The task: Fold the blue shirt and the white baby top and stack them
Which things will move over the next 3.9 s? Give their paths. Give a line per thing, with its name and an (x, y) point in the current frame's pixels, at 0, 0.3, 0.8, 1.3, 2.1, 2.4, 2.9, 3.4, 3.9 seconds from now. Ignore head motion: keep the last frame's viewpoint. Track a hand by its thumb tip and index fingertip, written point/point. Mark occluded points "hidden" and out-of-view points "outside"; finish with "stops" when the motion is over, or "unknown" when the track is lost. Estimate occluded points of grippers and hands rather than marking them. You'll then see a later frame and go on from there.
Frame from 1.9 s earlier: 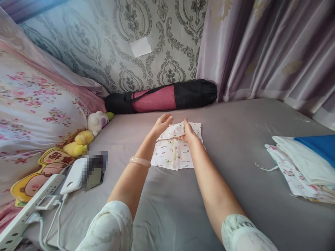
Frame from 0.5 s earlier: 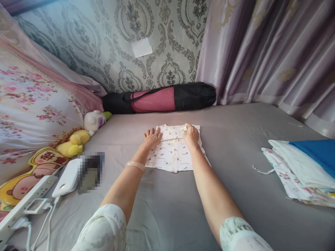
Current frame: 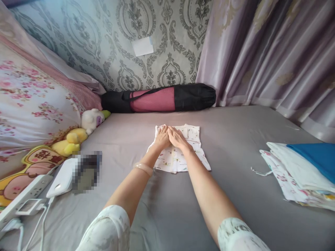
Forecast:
left hand: (172, 137)/(171, 128) (171, 137)/(169, 129) (167, 133)/(162, 128) (167, 133)/(161, 128) (170, 133)/(169, 127) (169, 135)/(169, 130) (166, 132)/(160, 128) (167, 131)/(160, 127) (173, 134)/(171, 128)
right hand: (169, 129)/(168, 126) (170, 131)/(170, 128) (177, 133)/(180, 128) (183, 131)/(186, 126) (173, 133)/(174, 126) (171, 135)/(171, 130) (177, 132)/(182, 127) (188, 129)/(194, 125) (177, 131)/(178, 125)

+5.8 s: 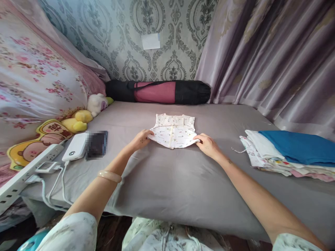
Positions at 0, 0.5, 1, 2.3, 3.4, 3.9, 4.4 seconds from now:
white patterned baby top: (174, 132) (175, 126) (176, 122) stops
left hand: (149, 140)/(154, 136) (156, 125)/(157, 127) (158, 117)/(159, 118) (157, 116)/(157, 118) (174, 123)/(174, 118) (169, 122)/(168, 117) unknown
right hand: (197, 141)/(193, 140) (193, 127)/(193, 128) (194, 119)/(194, 121) (194, 119)/(196, 120) (176, 124)/(174, 118) (179, 122)/(179, 117) (186, 123)/(189, 118)

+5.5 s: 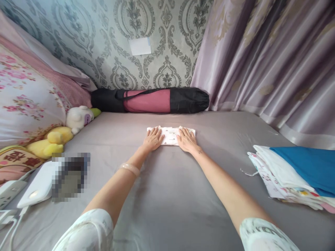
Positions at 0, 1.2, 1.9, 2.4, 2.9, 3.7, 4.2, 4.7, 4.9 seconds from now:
left hand: (163, 135)/(161, 129) (169, 137)/(168, 131) (167, 136)/(166, 131) (157, 137)/(157, 133) (148, 132)/(149, 128) (143, 133)/(145, 130) (143, 133)/(145, 130) (142, 133)/(144, 130) (140, 132)/(143, 130)
right hand: (178, 135)/(180, 129) (174, 136)/(174, 130) (170, 135)/(170, 130) (164, 135)/(166, 129) (160, 133)/(162, 127) (155, 135)/(157, 128) (152, 134)/(154, 128) (146, 136)/(147, 129) (144, 136)/(145, 130)

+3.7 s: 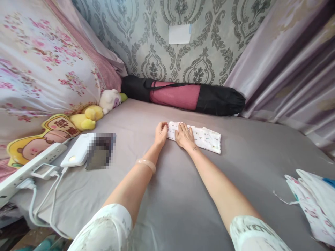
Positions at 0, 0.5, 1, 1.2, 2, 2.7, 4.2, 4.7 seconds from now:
left hand: (166, 126)/(168, 124) (165, 126)/(168, 124) (165, 126)/(167, 123) (163, 124)/(165, 123) (175, 133)/(180, 129) (180, 134)/(182, 131) (181, 135)/(181, 129) (178, 127)/(179, 129)
right hand: (176, 130)/(180, 123) (174, 129)/(177, 123) (168, 129)/(169, 123) (166, 129)/(167, 124) (179, 133)/(178, 126) (186, 133)/(187, 127) unknown

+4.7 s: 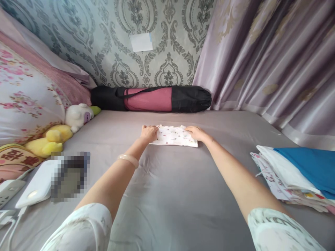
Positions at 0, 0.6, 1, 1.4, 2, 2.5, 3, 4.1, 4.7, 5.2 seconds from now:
white patterned baby top: (173, 136) (172, 137) (172, 135) (173, 131) (175, 151) (174, 154) stops
left hand: (157, 130)/(159, 132) (156, 130)/(158, 126) (156, 130)/(157, 128) (155, 124)/(155, 118) (148, 152)/(155, 151) (150, 157)/(156, 156) (176, 160)/(172, 145) (170, 151)/(169, 143) (168, 150)/(166, 142) (164, 149)/(164, 142)
right hand: (188, 132)/(183, 130) (189, 133)/(188, 128) (189, 132)/(189, 128) (194, 127)/(193, 123) (205, 156)/(194, 153) (203, 158)/(192, 157) (176, 152)/(175, 143) unknown

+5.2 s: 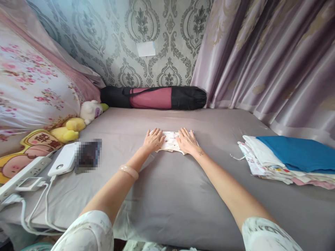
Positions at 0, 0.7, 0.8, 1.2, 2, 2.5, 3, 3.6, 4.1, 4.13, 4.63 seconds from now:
left hand: (164, 138)/(164, 133) (160, 138)/(159, 132) (157, 139)/(158, 133) (156, 140)/(156, 133) (152, 139)/(154, 134) (151, 138)/(153, 134) (151, 138)/(152, 134) (148, 136)/(151, 134) (147, 136)/(150, 133) stops
right hand: (177, 138)/(178, 132) (183, 138)/(184, 132) (185, 138)/(187, 132) (186, 140)/(188, 133) (181, 139)/(183, 133) (170, 138)/(171, 132) (166, 136)/(168, 131) (162, 137)/(165, 132) (153, 138)/(157, 131) unknown

